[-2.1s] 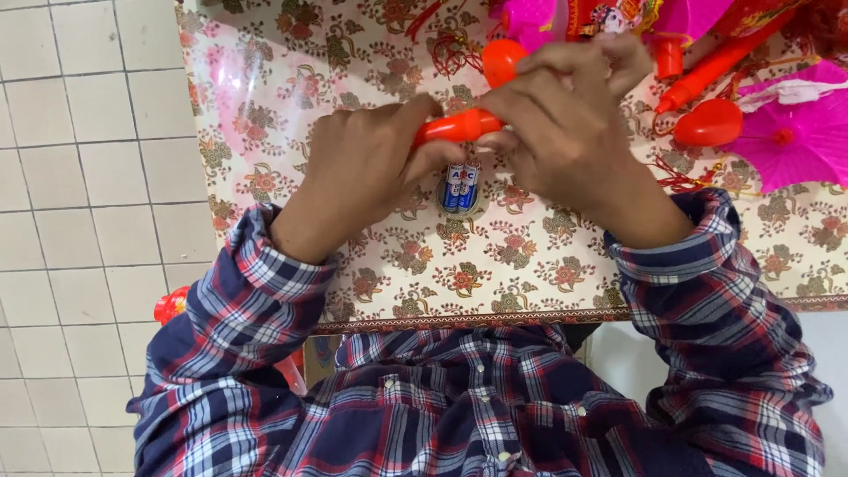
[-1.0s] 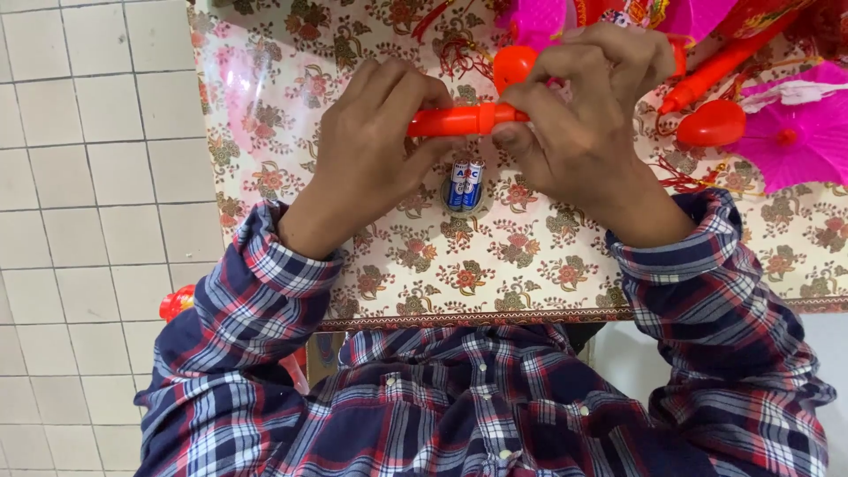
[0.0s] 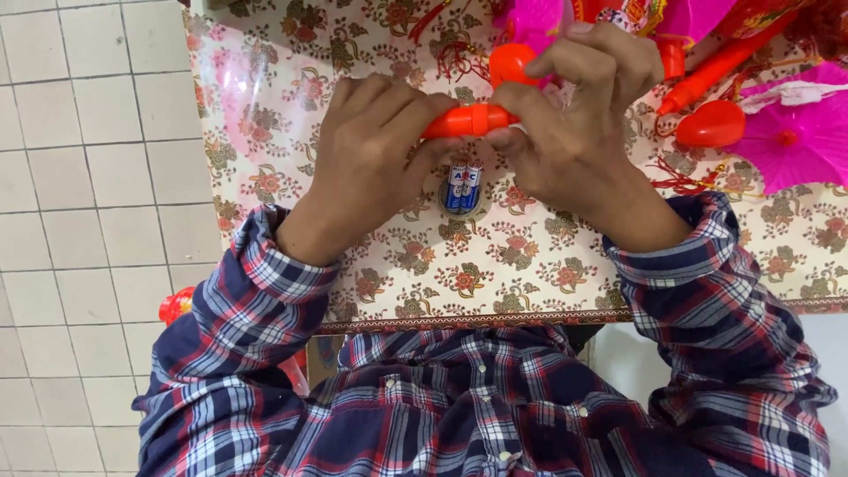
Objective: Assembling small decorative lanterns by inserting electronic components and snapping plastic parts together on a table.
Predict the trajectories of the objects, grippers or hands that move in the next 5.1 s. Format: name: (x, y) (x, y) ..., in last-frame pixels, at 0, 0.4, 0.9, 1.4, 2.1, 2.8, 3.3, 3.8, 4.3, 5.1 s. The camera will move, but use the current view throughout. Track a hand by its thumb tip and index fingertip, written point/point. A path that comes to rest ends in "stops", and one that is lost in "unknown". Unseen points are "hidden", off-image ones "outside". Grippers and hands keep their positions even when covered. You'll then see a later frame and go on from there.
red lantern with pink umbrella top and yellow tassel: (599, 13) (566, 35) (494, 36) (389, 34) (481, 111) (497, 123) (513, 153) (491, 101) (484, 77) (485, 61)
orange plastic lantern handle: (450, 122) (402, 90) (366, 45) (296, 54) (408, 103) (456, 190) (468, 223) (388, 129) (365, 94) (374, 116)
crumpled white cloth: hidden (535, 135) (535, 135) (550, 116) (525, 107) (563, 104) (549, 122) (520, 89) (488, 170) (457, 148)
left hand: (458, 135)/(446, 105) (401, 104)/(402, 77) (442, 96)/(388, 18) (372, 50)/(323, 6) (495, 179)/(422, 50) (494, 166)/(483, 136) (496, 190)/(515, 136) (488, 167)/(432, 108) (479, 154)/(403, 58) (454, 137)/(422, 66)
right hand: (487, 145)/(502, 94) (568, 78)/(575, 23) (483, 81)/outside (526, 124)/(542, 68) (529, 94)/(514, 21) (533, 106)/(507, 50) (563, 103)/(513, 61) (514, 151)/(523, 96) (456, 165)/(471, 85) (484, 125)/(452, 88)

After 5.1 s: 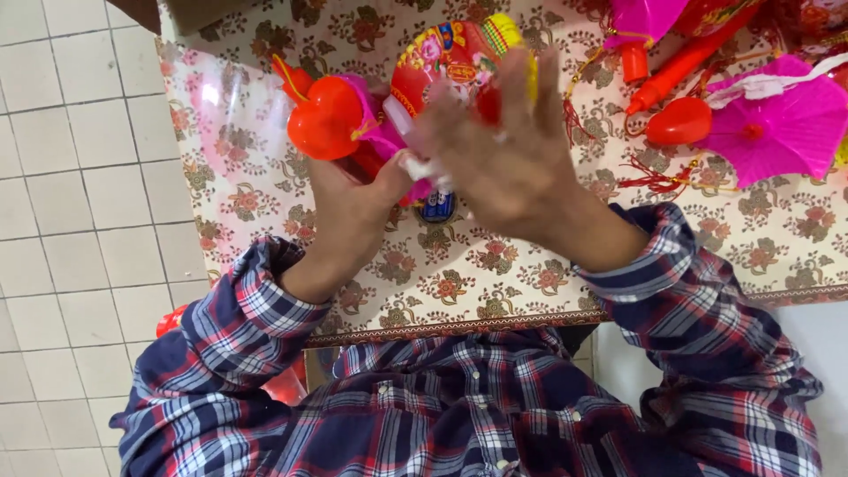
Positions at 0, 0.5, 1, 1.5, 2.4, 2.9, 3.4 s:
red lantern with pink umbrella top and yellow tassel: (437, 82) (453, 93) (449, 92) (428, 98) (474, 131) (477, 137) (461, 127)
orange plastic lantern handle: (338, 139) (367, 148) (367, 162) (370, 163) (421, 237) (415, 233) (339, 165)
crumpled white cloth: (421, 166) (433, 194) (535, 116) (519, 149) (552, 82) (544, 79) hidden
left hand: (413, 157)/(385, 87) (384, 145)/(410, 99) (376, 153)/(405, 105) (337, 145)/(410, 100) (485, 178)/(434, 200) (459, 183)/(439, 185) (432, 190)/(376, 153)
right hand: (452, 139)/(416, 106) (462, 172)/(448, 175) (567, 121)/(570, 108) (546, 125)/(517, 135) (577, 69)/(580, 52) (554, 52)/(551, 55) (493, 177)/(486, 43)

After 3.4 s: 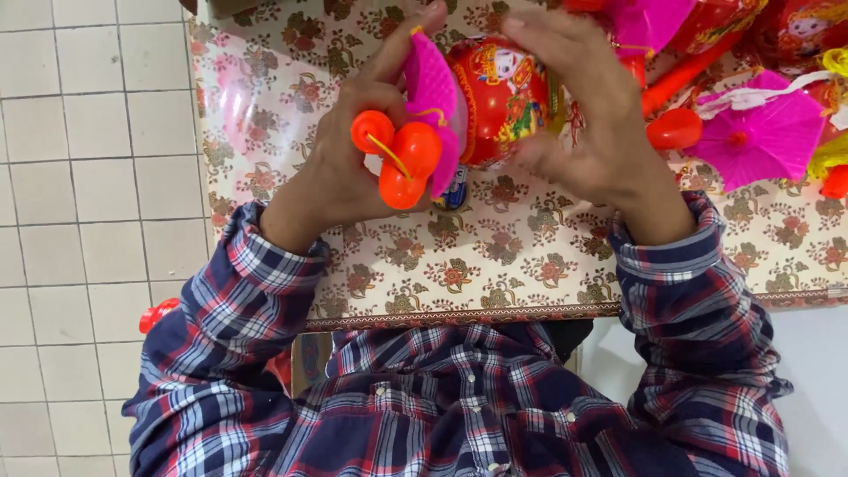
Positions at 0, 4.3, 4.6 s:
left hand: (454, 164)/(409, 121) outside outside

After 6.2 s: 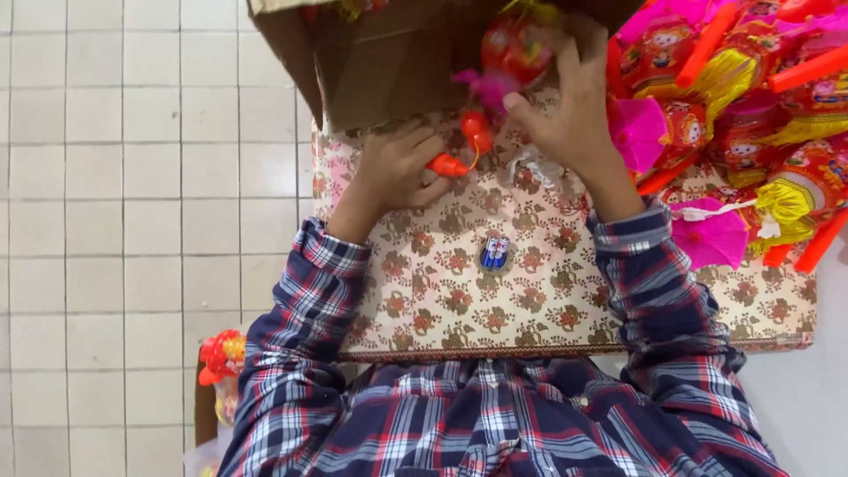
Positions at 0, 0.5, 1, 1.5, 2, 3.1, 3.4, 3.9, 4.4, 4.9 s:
red lantern with pink umbrella top and yellow tassel: (514, 56) (530, 95) (534, 105) stops
orange plastic lantern handle: (437, 163) (454, 152) (508, 185) (516, 186) (509, 188) (514, 175) (511, 181) (509, 182) (509, 183) (507, 173)
left hand: (452, 166)/(435, 164) (451, 167)/(458, 125) (518, 194)/(508, 169) (510, 190)/(506, 177) (502, 202)/(495, 192) (514, 190)/(503, 172) (519, 212)/(503, 178) (516, 214)/(506, 177) (505, 198)/(503, 190) (497, 182)/(495, 193)
right hand: (506, 96)/(534, 54) (521, 109)/(542, 70) (509, 180)/(525, 161) (503, 198)/(527, 178) (505, 211)/(518, 185) (506, 199)/(531, 171) (520, 201)/(530, 177) (510, 205)/(519, 177) (498, 206)/(515, 178) (511, 193)/(520, 174)

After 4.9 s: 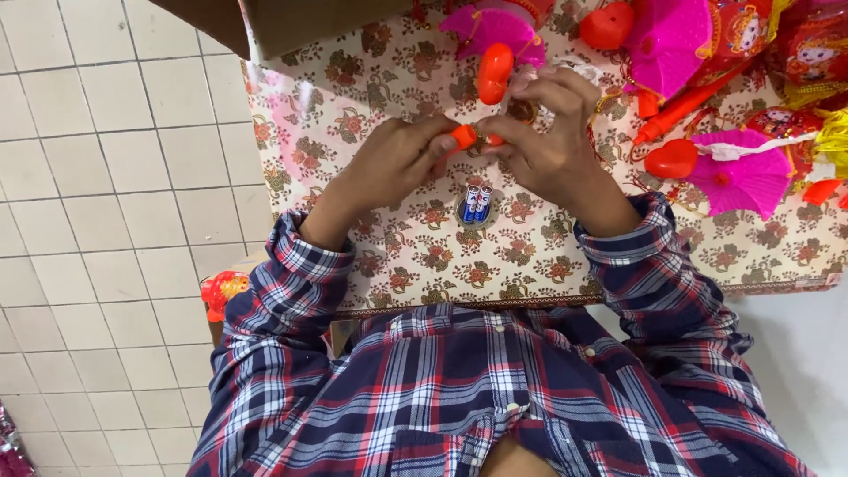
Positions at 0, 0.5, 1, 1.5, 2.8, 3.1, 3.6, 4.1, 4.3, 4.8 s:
orange plastic lantern handle: (457, 138) (445, 138) (448, 128) (458, 143) (465, 154) (465, 155) (440, 127) (451, 136) stops
blue and white AA battery: (472, 204) (472, 204) (472, 190) (495, 157) hidden hidden hidden hidden hidden hidden
blue and white AA battery: (484, 205) (484, 205) (480, 203) (492, 168) (501, 168) (496, 165) hidden hidden hidden hidden
left hand: (453, 142)/(458, 149) (450, 153)/(458, 126) (458, 142)/(457, 119) (471, 160)/(471, 133) (478, 169)/(482, 147) (479, 173)/(483, 148) (451, 128)/(462, 104) (466, 147)/(467, 128) (464, 149)/(469, 128) (474, 155)/(462, 126)
right hand: (475, 151)/(486, 123) (483, 164)/(489, 153) (477, 204)/(478, 179) (496, 173)/(505, 162) (503, 185)/(516, 183) (507, 177)/(505, 178) (493, 154)/(485, 134) (491, 136)/(497, 125) (478, 147)/(488, 129) (491, 133)/(491, 117)

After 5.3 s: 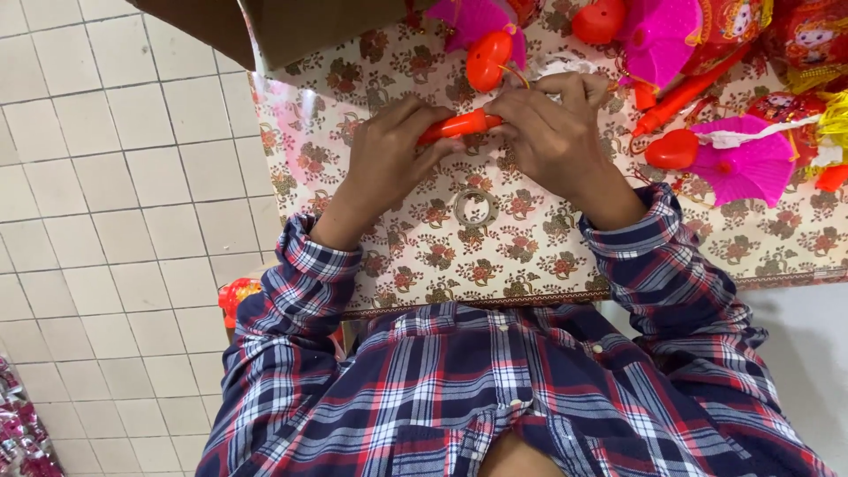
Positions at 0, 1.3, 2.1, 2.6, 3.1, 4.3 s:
red lantern with pink umbrella top and yellow tassel: (486, 13) (486, 13) (486, 13) (486, 13) (486, 13) (496, 82)
orange plastic lantern handle: (449, 127) (445, 123) (454, 125) (455, 126) (460, 126) (381, 92)
left hand: (463, 146)/(448, 116) (457, 138)/(435, 117) (446, 130)/(447, 116) (453, 134)/(448, 110) (455, 122)/(446, 111) (373, 85)/(390, 71)
right hand: (500, 111)/(491, 107) (494, 116)/(495, 106) (497, 110)/(494, 104) (503, 108)/(496, 102) (509, 113)/(499, 110) (510, 103)/(527, 66)

